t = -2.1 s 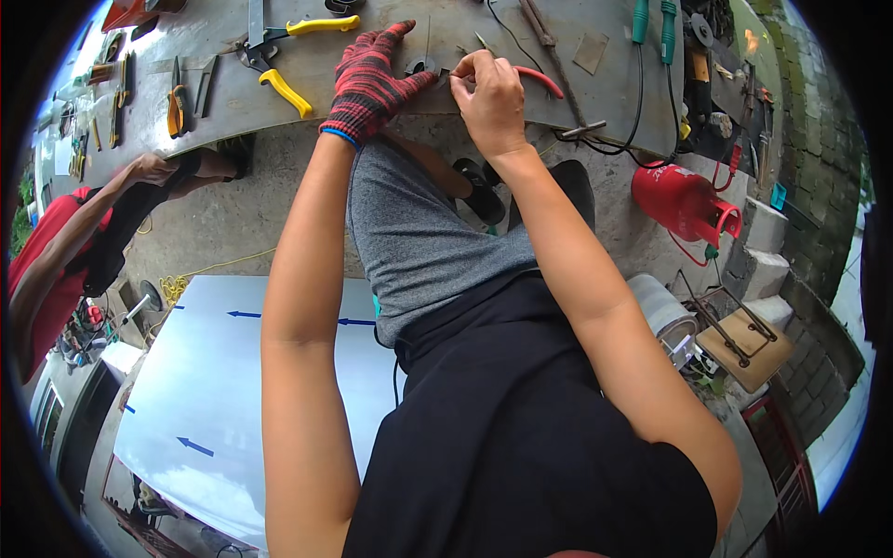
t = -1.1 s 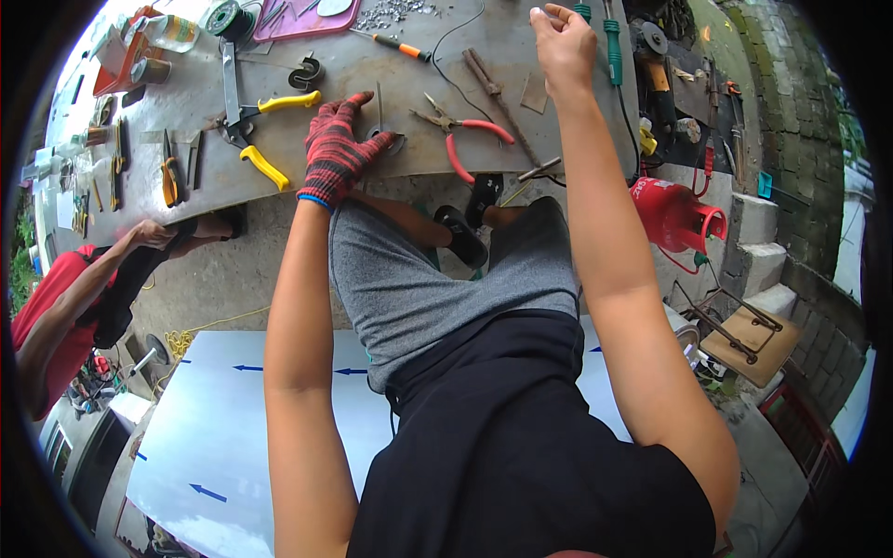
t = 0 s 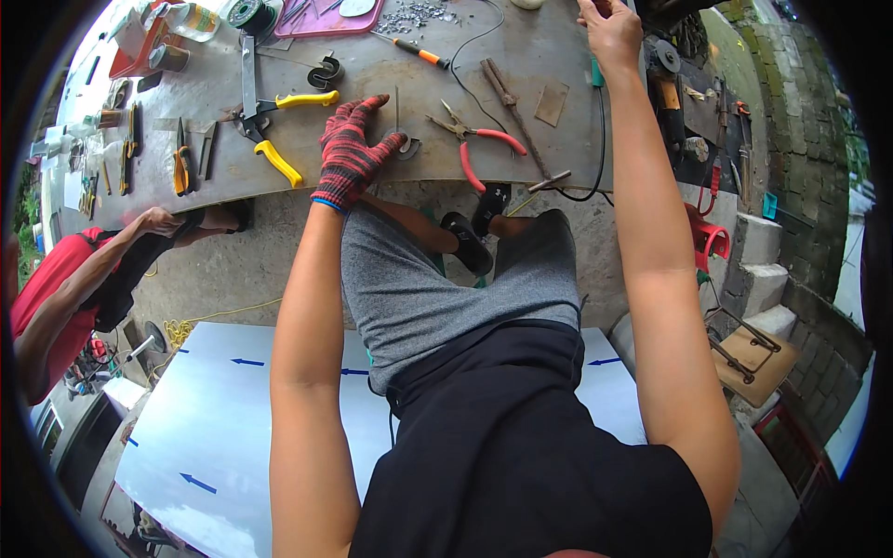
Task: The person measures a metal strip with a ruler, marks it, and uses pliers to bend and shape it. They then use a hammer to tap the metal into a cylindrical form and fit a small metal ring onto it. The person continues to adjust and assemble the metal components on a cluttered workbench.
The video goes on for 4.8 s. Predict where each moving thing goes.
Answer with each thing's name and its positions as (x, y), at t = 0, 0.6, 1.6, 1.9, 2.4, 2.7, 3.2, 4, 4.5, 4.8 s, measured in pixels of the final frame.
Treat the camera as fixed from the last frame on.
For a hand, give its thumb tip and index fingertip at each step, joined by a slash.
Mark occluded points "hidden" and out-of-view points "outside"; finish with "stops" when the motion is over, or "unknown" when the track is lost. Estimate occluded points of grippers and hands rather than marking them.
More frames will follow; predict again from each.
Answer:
thin metal flux brush: hidden (590, 18) (464, 151) stops
right hand: outside (616, 24)/(611, 22) (482, 159)/(482, 149) (487, 155)/(485, 146) (491, 148)/(488, 141) (500, 156)/(497, 146) (497, 155)/(495, 146) (490, 154)/(487, 145) stops

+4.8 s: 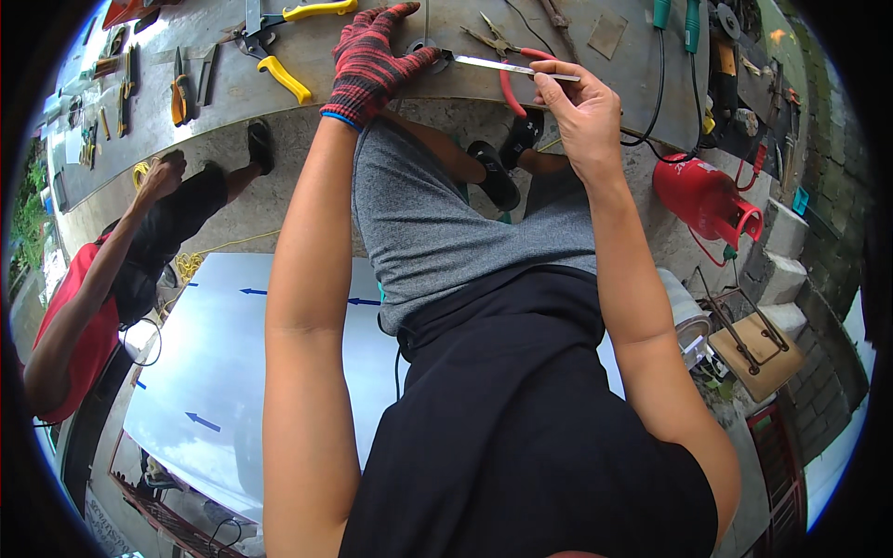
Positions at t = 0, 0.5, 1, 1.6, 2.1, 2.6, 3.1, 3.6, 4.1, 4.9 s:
thin metal flux brush: (512, 68) (512, 69) (510, 67) (513, 68) (514, 68) (512, 66) (513, 68) (512, 69) outside outside
right hand: (537, 76)/(533, 66) (538, 77)/(534, 68) (535, 75)/(532, 67) (541, 75)/(535, 67) (541, 75)/(537, 67) (540, 73)/(534, 65) (540, 73)/(535, 67) (540, 76)/(536, 68) (690, 6)/outside outside

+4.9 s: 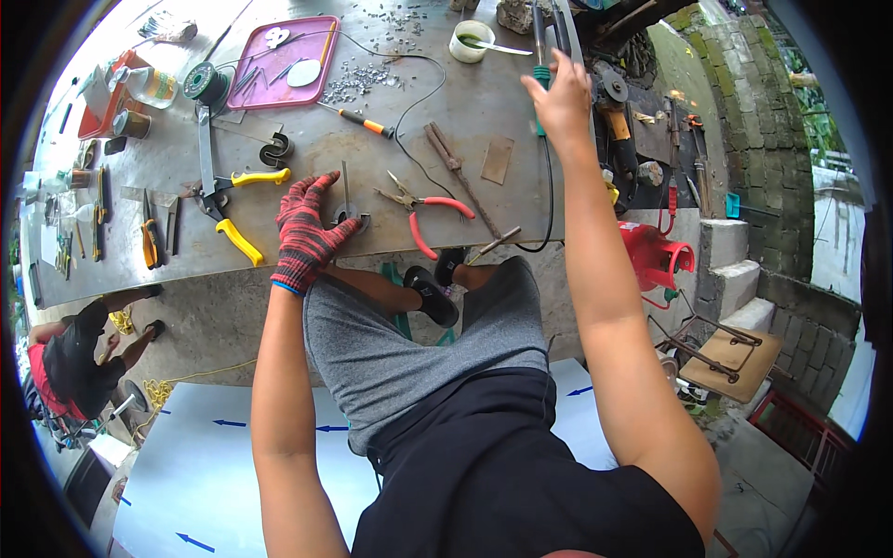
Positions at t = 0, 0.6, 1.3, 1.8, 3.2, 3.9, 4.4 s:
green-handled soldering iron: (541, 75) (562, 69) (471, 277) (455, 275) (446, 275) stops
left hand: (355, 225)/(333, 175) (357, 219)/(337, 171) (366, 196)/(339, 157) stops
right hand: (524, 77)/(553, 53) (553, 87)/(569, 87) (499, 299)/(491, 264) (483, 300)/(478, 263) (479, 296)/(472, 264) (473, 307)/(469, 272) (472, 308)/(473, 274)

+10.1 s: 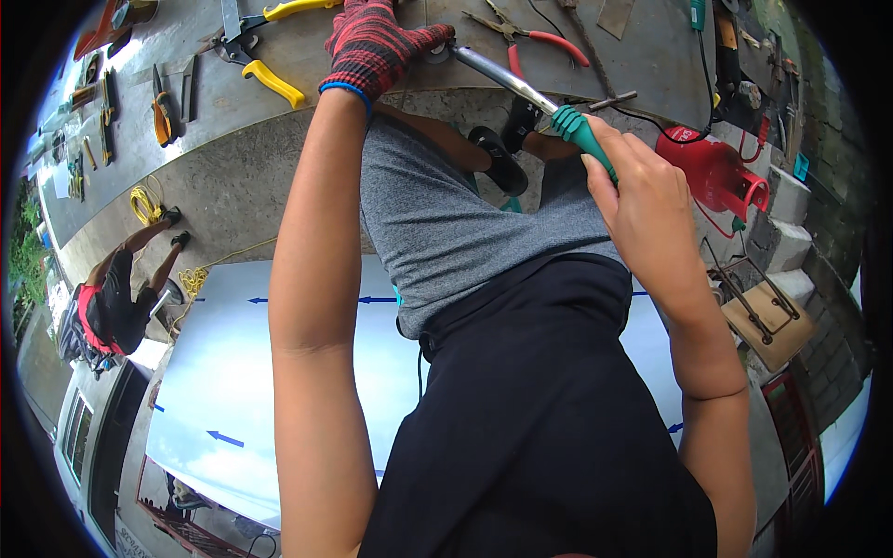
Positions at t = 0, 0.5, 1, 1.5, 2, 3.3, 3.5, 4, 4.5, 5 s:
metal strip with curved ring piece: (434, 49) (432, 50) (438, 47) (434, 50) (434, 49) (441, 47) (433, 47) (422, 53) stops
green-handled soldering iron: (568, 121) (565, 118) (567, 121) (566, 114) (566, 121) (659, 136) (726, 91) outside outside outside
left hand: (441, 34)/outside (440, 34)/outside (449, 31)/outside (445, 35)/outside (442, 33)/outside (428, 27)/outside (437, 35)/outside (426, 48)/(392, 6) stops
right hand: (594, 162)/(591, 119) (592, 160)/(590, 117) (592, 164)/(596, 122) (591, 158)/(594, 119) (593, 163)/(592, 120) (676, 177)/(679, 134) (721, 135)/(727, 104) outside outside (704, 3)/outside

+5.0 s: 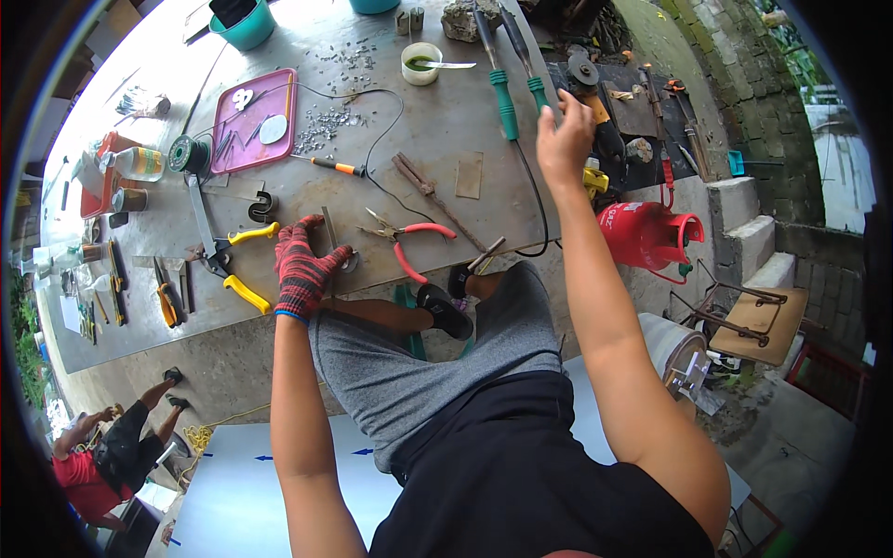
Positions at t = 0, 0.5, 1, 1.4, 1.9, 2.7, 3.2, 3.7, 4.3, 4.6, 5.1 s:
metal strip with curved ring piece: (342, 257) (346, 248) (349, 244) (334, 252) (360, 303) (358, 350) (387, 367) (385, 381) (382, 341) (379, 343) (380, 349)
left hand: (345, 253)/(317, 218) (335, 233)/(315, 221) (336, 228)/(322, 231) (318, 234)/(315, 236) (342, 296)/(338, 287) (356, 354)/(345, 347) (366, 350)/(376, 341) (369, 352)/(379, 344) (353, 329)/(359, 329) (351, 330)/(360, 333) (348, 357)/(341, 355)
right hand: (546, 110)/(561, 94) (543, 236)/(545, 217) (497, 316)/(491, 301) (487, 317)/(480, 302) (470, 334)/(456, 317) (457, 353)/(441, 348) (406, 381)/(399, 379) (398, 377)/(394, 377) (440, 385)/(438, 353) (411, 391)/(414, 358) (432, 374)/(418, 359)

